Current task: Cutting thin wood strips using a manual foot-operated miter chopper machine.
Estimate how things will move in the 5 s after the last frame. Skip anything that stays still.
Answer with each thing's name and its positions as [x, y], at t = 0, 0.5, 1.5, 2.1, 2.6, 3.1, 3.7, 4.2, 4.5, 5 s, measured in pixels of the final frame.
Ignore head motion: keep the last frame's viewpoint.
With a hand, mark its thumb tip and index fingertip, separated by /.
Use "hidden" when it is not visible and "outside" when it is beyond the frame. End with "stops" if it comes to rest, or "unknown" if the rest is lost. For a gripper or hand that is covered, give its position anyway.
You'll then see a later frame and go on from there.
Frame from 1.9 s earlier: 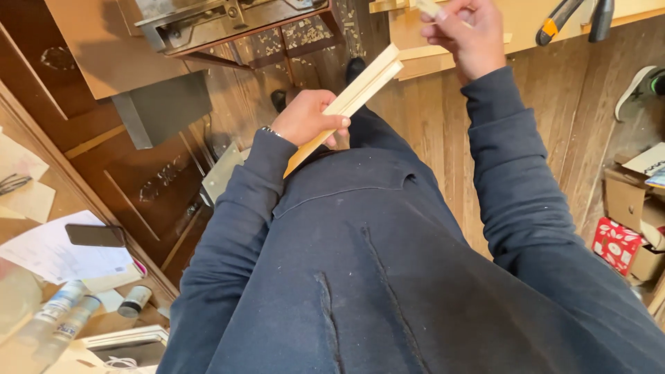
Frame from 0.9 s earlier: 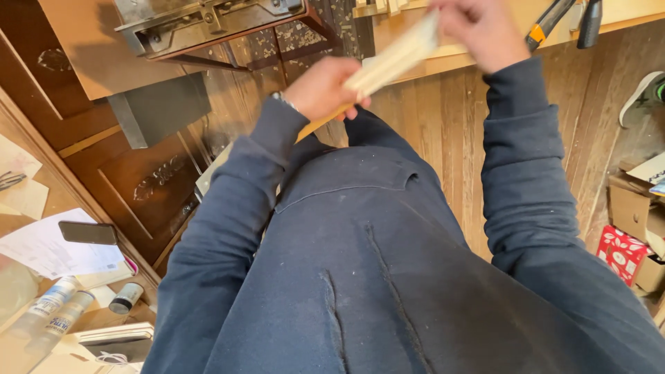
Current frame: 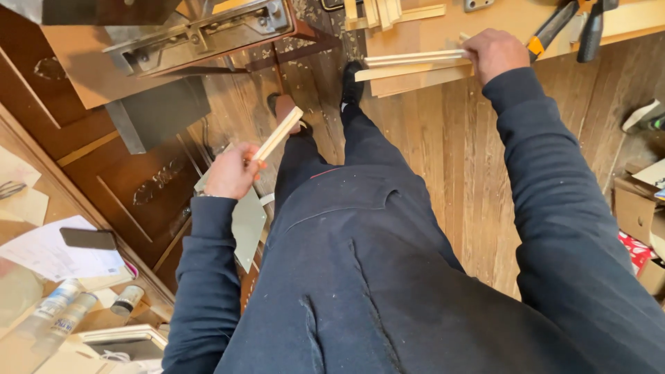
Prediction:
short mitered wood strips: [270, 143] [276, 156] [272, 127] [319, 20] outside outside outside outside stops
short pale wood piece: [464, 38] [428, 21] outside outside outside outside outside stops
short flat wood strip: [416, 57] [434, 37] [434, 37] [434, 37] [434, 37] hidden hidden hidden hidden hidden
left hand: [256, 162]/[259, 157] [261, 172]/[263, 166] [263, 141]/[265, 134] [314, 37]/outside [309, 4]/outside outside [340, 5]/outside [344, 5]/outside [344, 2]/outside [341, 5]/outside
right hand: [468, 52]/[471, 53] [424, 28]/[421, 10] outside outside outside outside outside stops

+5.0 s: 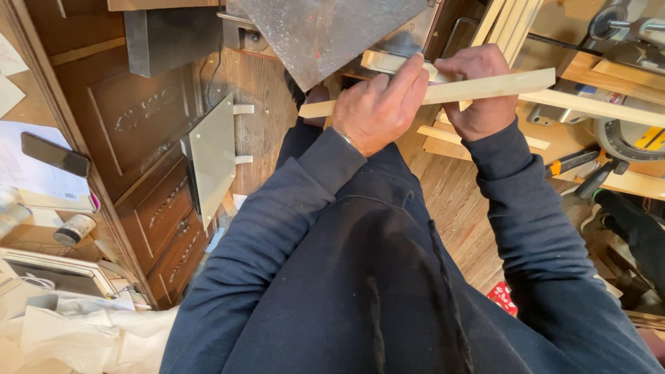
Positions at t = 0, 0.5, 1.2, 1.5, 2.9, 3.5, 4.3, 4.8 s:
short mitered wood strips: [429, 93] [426, 92] [427, 94] [429, 94] [417, 94] [356, 87] [410, 111] [416, 79]
short pale wood piece: [464, 104] [465, 101] [469, 101] hidden [460, 102] [451, 99] [462, 91] [487, 71]
long thin wood strip: [535, 96] [533, 99] [533, 99] [532, 98] [522, 99] [528, 105] [540, 112] [563, 97]
left hand: [409, 85]/[417, 69] [405, 86]/[413, 68] [409, 87]/[417, 72] [408, 91]/[419, 70] [398, 87]/[406, 72] [361, 91]/[352, 69] [399, 97]/[408, 72] [397, 76]/[405, 52]
right hand: [438, 84]/[443, 66] [441, 86]/[441, 67] [438, 86]/[444, 66] [437, 83]/[441, 67] [438, 86]/[434, 65] [424, 97]/[429, 77] [432, 92]/[428, 76] [458, 78]/[470, 66]

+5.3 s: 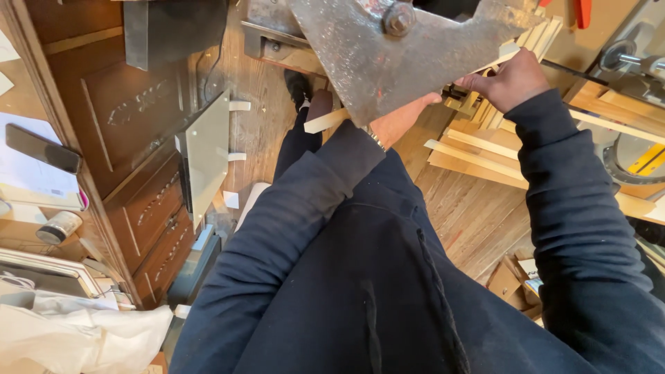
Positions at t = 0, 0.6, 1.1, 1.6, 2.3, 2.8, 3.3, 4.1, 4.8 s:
short mitered wood strips: [327, 121] [428, 88] [431, 80] [434, 82] [436, 84] [437, 84] [436, 83] [434, 81] [426, 89]
short pale wood piece: [492, 71] [490, 54] [491, 36] [499, 38] [501, 39] [501, 39] [501, 37] [500, 33] [486, 43]
long thin wood strip: [582, 116] [598, 124] [611, 120] [616, 117] [609, 113] [608, 112] [605, 113] [599, 105] [592, 120]
left hand: [435, 90]/[432, 77] [428, 103]/[428, 76] [408, 87]/[431, 62] [413, 89]/[429, 60] [415, 86]/[429, 59] [417, 84]/[424, 64] [419, 85]/[422, 68] [416, 86]/[417, 67] [411, 83]/[414, 68]
right hand: [459, 81]/[466, 62] [464, 75]/[462, 69] [464, 69]/[462, 63] [463, 65]/[462, 60] [468, 64]/[465, 60] [466, 65]/[467, 62] [467, 65]/[467, 60] [462, 63]/[468, 59] [465, 70]/[468, 59]

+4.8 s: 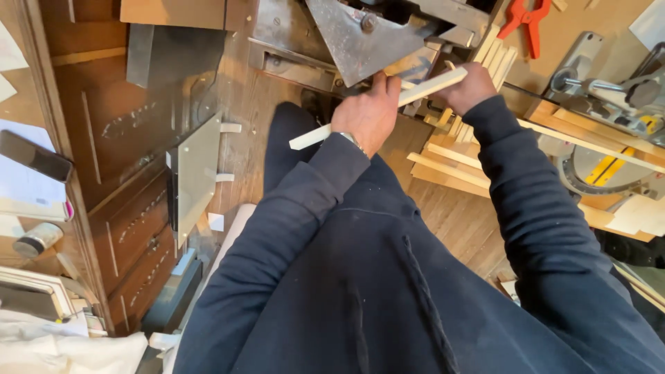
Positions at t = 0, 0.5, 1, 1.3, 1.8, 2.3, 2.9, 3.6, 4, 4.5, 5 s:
short mitered wood strips: [401, 99] [401, 85] [394, 147] [274, 154] [212, 207] [163, 101] outside [52, 13] outside [139, 26] outside
short pale wood piece: [451, 65] [452, 57] [429, 126] [408, 188] [319, 189] [353, 159] [368, 71] [378, 52] [385, 52] [381, 49] [379, 47]
long thin wood strip: [540, 129] [548, 136] [523, 166] [455, 191] [369, 225] [402, 196] [415, 67] [346, 35] [371, 44] [368, 44] [355, 35]
left hand: [388, 94]/[390, 80] [388, 86]/[390, 63] [387, 129]/[389, 126] [270, 141]/[272, 133] [203, 197]/[213, 189] [162, 96]/[175, 90] outside unknown
right hand: [434, 88]/[437, 78] [429, 86]/[436, 76] [436, 140]/[450, 134] [383, 163]/[400, 158] [303, 186]/[306, 182] [330, 166]/[339, 155] [370, 72]/[375, 62] [369, 55]/[379, 40] [376, 52]/[387, 52] [372, 48]/[383, 48] [372, 49]/[383, 50]

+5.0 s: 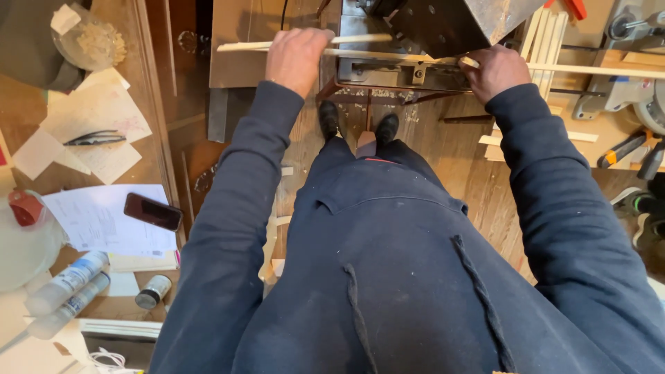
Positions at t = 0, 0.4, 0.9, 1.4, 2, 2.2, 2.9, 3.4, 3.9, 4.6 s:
short mitered wood strips: [306, 42] [333, 48] [317, 54] [318, 57] [315, 55] [315, 55] [313, 55] [313, 54] [307, 49] [288, 41]
short pale wood piece: [470, 62] [469, 60] [350, 83] [355, 74] [351, 70] [352, 70] [353, 68] [352, 68] [352, 65] [339, 63]
long thin wood strip: [457, 60] [451, 56] [417, 60] [412, 65] [407, 65] [408, 64] [403, 63] [406, 61] [408, 56] [400, 48]
left hand: [313, 44]/[327, 34] [328, 53]/[338, 49] [326, 56]/[333, 50] [223, 63]/[216, 49] [246, 57]/[239, 47] [248, 57]/[240, 47] [241, 57]/[236, 47] [241, 58]/[237, 50] [199, 62]/[198, 44] [357, 147]/[369, 139]
right hand: [464, 66]/[473, 64] [466, 67]/[469, 67] [352, 81]/[349, 47] [361, 78]/[346, 52] [354, 74]/[342, 54] [356, 76]/[341, 54] [355, 74]/[339, 54] [358, 76]/[341, 50] [359, 73]/[343, 40] [351, 68]/[339, 39]

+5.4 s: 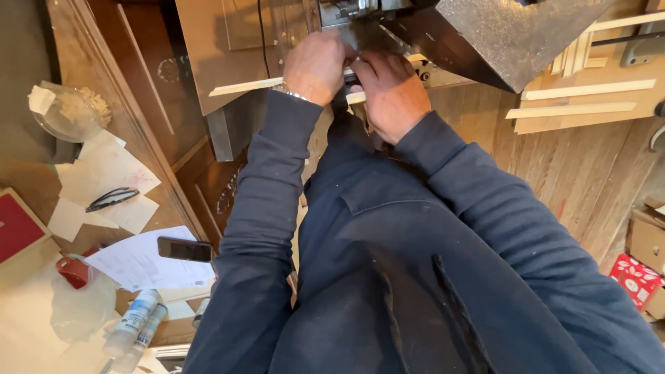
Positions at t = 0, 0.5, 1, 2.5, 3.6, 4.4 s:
short pale wood piece: [356, 98] [364, 109] [438, 134] hidden [568, 8] hidden
long thin wood strip: [414, 60] [413, 54] [404, 53] [401, 52] [393, 50] [392, 54]
left hand: [338, 59]/[349, 55] [344, 68]/[352, 57] [343, 63]/[354, 51] [355, 58]/[355, 49] [364, 55]/[366, 45] [365, 53]/[366, 44]
right hand: [365, 92]/[356, 61] [369, 97]/[360, 64] [432, 122]/[424, 108] [526, 43]/[527, 25] [561, 12]/outside [496, 29]/[492, 16]

